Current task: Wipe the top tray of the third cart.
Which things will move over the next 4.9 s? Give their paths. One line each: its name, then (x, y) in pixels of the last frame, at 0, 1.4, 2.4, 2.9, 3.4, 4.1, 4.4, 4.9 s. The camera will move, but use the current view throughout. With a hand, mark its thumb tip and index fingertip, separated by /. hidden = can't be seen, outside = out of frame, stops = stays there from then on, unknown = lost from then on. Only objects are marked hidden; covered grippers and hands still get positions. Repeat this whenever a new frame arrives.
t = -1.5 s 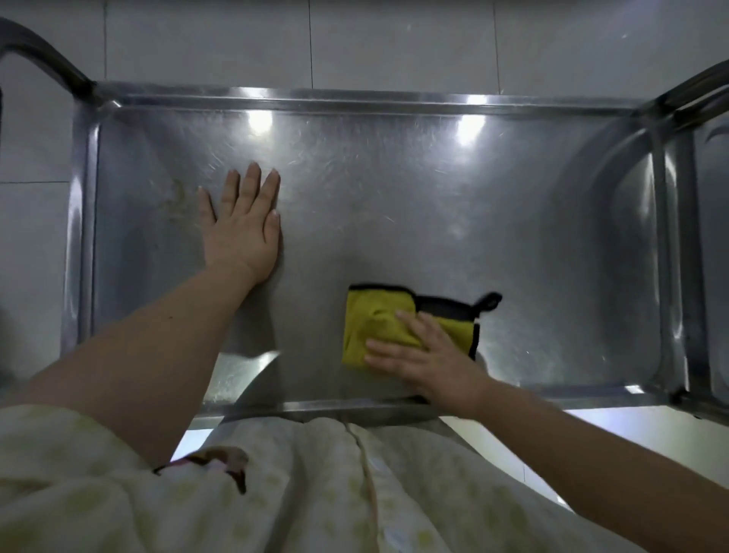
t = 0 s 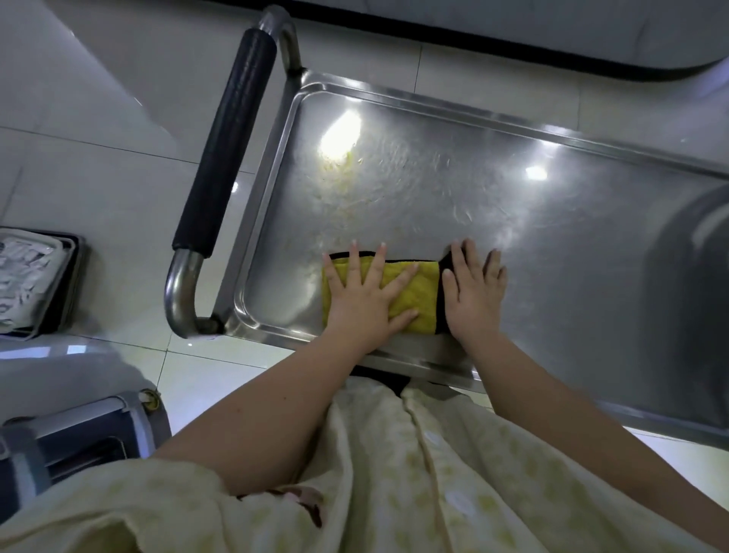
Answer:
yellow cleaning cloth with black trim: (385, 294) (411, 207) (418, 165) (345, 109) (442, 118) (307, 256) (304, 265) (387, 300)
left hand: (417, 307)/(408, 259) (442, 214)/(435, 177) (442, 181)/(436, 148) (374, 110)/(345, 90) (462, 134)/(452, 103) (333, 277)/(312, 245) (330, 283)/(308, 247) (406, 328)/(407, 284)
right hand: (447, 270)/(455, 243) (451, 237)/(469, 204) (464, 199)/(478, 163) (463, 189)/(480, 159) (461, 190)/(476, 162) (462, 189)/(474, 162) (440, 234)/(459, 205) (456, 312)/(469, 289)

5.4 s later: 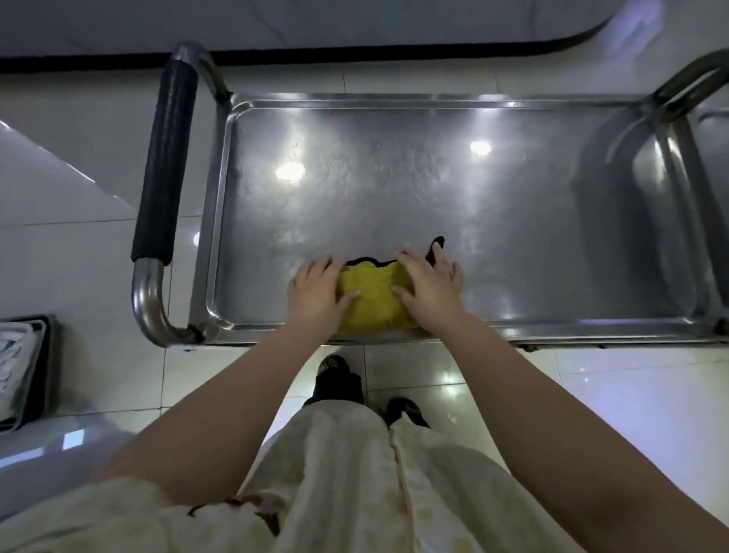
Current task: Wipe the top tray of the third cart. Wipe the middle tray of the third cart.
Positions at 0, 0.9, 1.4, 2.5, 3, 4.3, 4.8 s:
yellow cleaning cloth with black trim: (378, 296) (445, 331) (564, 481) (534, 325) (546, 302) (443, 278) (524, 261)
left hand: (356, 289)/(345, 260) (410, 332)/(404, 312) (512, 469)/(520, 444) (520, 321)/(510, 310) (476, 286)/(475, 267) (421, 271)/(422, 253) (448, 264)/(443, 247)
right hand: (394, 283)/(395, 253) (494, 313)/(483, 298) (618, 485)/(618, 469) (557, 309)/(550, 284) (532, 294)/(549, 276) (429, 283)/(432, 263) (512, 261)/(520, 243)

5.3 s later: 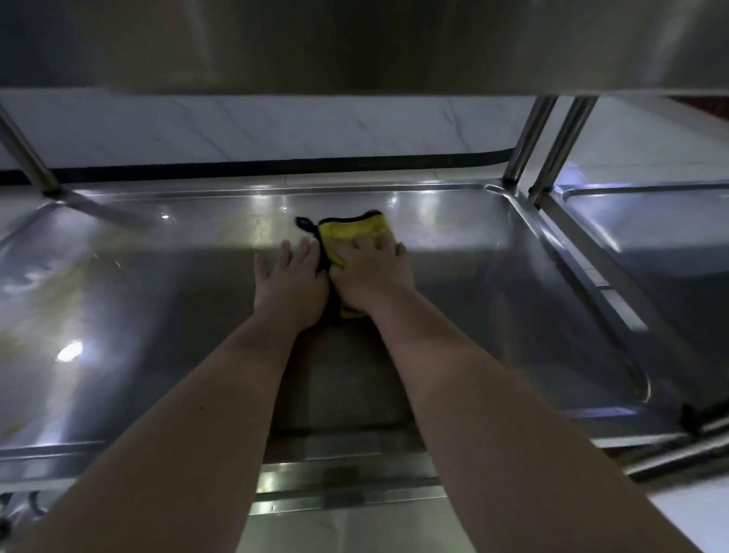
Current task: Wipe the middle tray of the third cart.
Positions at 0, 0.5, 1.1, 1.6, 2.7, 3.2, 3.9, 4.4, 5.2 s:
yellow cleaning cloth with black trim: (357, 260) (502, 244) (565, 283) (350, 310) (402, 269) (162, 286) (162, 350) (329, 352) (172, 391)
left hand: (321, 269)/(316, 236) (328, 262)/(326, 236) (321, 265)/(320, 238) (246, 291)/(258, 249) (118, 323)/(128, 286) (105, 331)/(109, 288) (100, 333)/(107, 292) (162, 355)/(171, 318) (116, 350)/(139, 322)
right hand: (335, 263)/(336, 240) (482, 239)/(486, 232) (545, 279)/(542, 256) (328, 308)/(330, 281) (386, 265)/(394, 248) (129, 289)/(144, 269) (116, 360)/(134, 319) (299, 348)/(306, 311) (99, 429)/(138, 351)

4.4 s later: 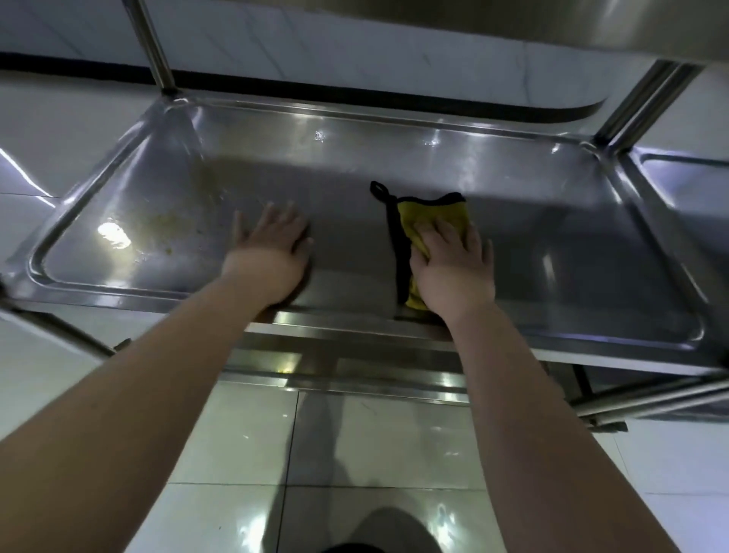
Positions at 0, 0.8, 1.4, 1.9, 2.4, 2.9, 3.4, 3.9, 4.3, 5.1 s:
yellow cleaning cloth with black trim: (435, 253) (315, 262) (315, 256) (312, 258) (192, 237) (281, 228) (125, 224) (279, 234) (155, 195) (327, 163)
left hand: (305, 235)/(305, 209) (291, 219)/(306, 202) (339, 245)/(339, 218) (349, 255)/(344, 223) (238, 236)/(245, 210) (321, 239)/(331, 209) (160, 225)/(172, 198) (315, 242)/(327, 220) (190, 193)/(195, 170) (355, 172)/(360, 161)
right hand: (415, 245)/(417, 219) (269, 278)/(291, 228) (358, 228)/(358, 198) (354, 236)/(359, 211) (329, 252)/(341, 216) (331, 244)/(345, 213) (319, 236)/(340, 211) (331, 235)/(349, 205) (342, 225)/(365, 197) (330, 214)/(356, 182)

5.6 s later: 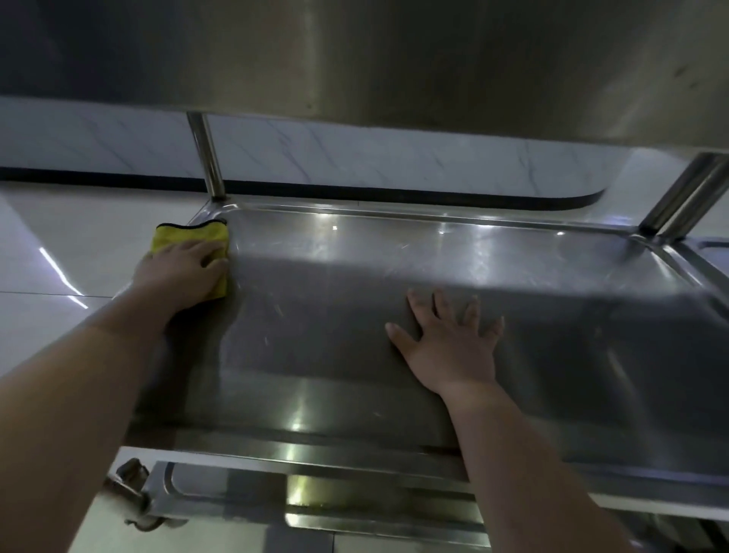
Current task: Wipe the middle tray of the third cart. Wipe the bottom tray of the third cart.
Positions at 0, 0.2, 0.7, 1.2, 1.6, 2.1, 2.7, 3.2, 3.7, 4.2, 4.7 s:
yellow cleaning cloth with black trim: (189, 260) (279, 255) (236, 280) (331, 358) (363, 384) (363, 384) outside outside (528, 509) (543, 484) (500, 450)
left hand: (221, 256)/(218, 243) (310, 251)/(311, 247) (263, 282)/(265, 260) (374, 382)/(384, 349) (411, 503)/(397, 384) (370, 455)/(383, 407) outside outside (474, 503)/(471, 479) (462, 485)/(465, 446) (452, 482)/(444, 438)
right hand: (390, 322)/(412, 284) (393, 321)/(427, 277) (390, 322)/(422, 287) (418, 317)/(415, 318) (418, 401)/(382, 362) (394, 453)/(381, 377) outside/(433, 548) outside (518, 497)/(536, 468) (487, 478)/(511, 448) (471, 450)/(470, 420)

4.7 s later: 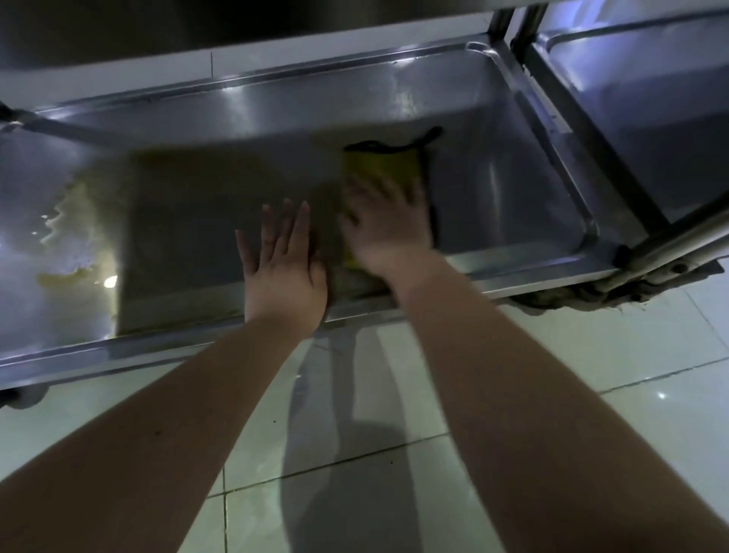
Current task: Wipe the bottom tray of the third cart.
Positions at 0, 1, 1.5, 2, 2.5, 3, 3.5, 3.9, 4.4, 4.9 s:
yellow cleaning cloth with black trim: (385, 203) (495, 168) (327, 158) (431, 132) (514, 150) (375, 223) (283, 240) (364, 219) (183, 248) (423, 168)
left hand: (314, 253)/(299, 204) (337, 205)/(324, 166) (309, 199)/(289, 165) (312, 200)/(296, 165) (331, 202)/(314, 167) (266, 200)/(264, 168) (143, 285)/(143, 239) (144, 280)/(135, 240) (143, 283)/(133, 240) (147, 280)/(140, 240)
right hand: (343, 212)/(342, 177) (471, 176)/(481, 146) (299, 173)/(298, 148) (407, 137)/(410, 112) (490, 157)/(497, 136) (350, 247)/(353, 212) (245, 258)/(260, 220) (346, 234)/(353, 202) (153, 275)/(158, 236) (389, 177)/(413, 152)

